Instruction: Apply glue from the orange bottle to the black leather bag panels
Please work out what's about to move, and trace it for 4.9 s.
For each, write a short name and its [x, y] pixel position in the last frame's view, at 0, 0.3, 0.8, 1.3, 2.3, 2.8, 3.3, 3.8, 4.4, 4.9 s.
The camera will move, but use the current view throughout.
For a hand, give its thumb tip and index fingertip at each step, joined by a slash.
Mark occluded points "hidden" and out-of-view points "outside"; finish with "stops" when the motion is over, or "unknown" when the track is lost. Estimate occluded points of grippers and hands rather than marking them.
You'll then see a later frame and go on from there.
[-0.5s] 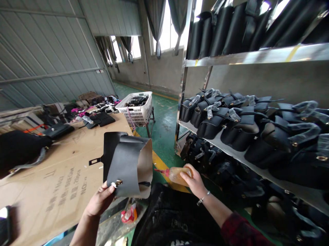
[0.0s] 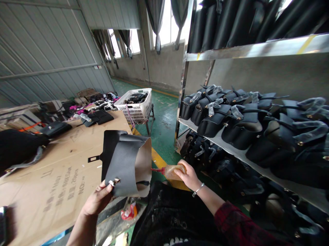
orange glue bottle with red nozzle: [172, 172] [174, 179] [173, 172] [174, 176] [173, 176] [174, 177] [173, 182] [175, 183] [176, 180] [174, 186]
left hand: [113, 186]/[112, 185] [114, 184]/[113, 184] [115, 181]/[116, 181] [116, 181]/[119, 178] [117, 184]/[122, 181] [117, 184]/[122, 182] [119, 185]/[121, 183] [118, 184]/[122, 181] stops
right hand: [174, 170]/[177, 169] [176, 175]/[178, 174] [175, 170]/[178, 168] [176, 172]/[179, 172] [175, 172]/[178, 173] [175, 171]/[178, 172] [177, 175]/[179, 177] [177, 179]/[179, 177] [178, 176]/[182, 176] [176, 181]/[179, 180]

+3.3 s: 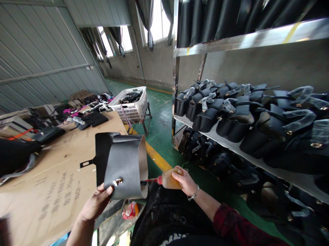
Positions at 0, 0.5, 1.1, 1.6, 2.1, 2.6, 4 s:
left hand: [114, 188]/[117, 185] [113, 187]/[118, 183] [114, 187]/[118, 184] [114, 186]/[118, 182] [115, 192]/[119, 188] stops
right hand: [172, 173]/[175, 174] [173, 176]/[176, 175] [174, 173]/[178, 174] [172, 179]/[176, 177] [175, 180]/[178, 177] [176, 178]/[178, 176] [175, 181]/[179, 180]

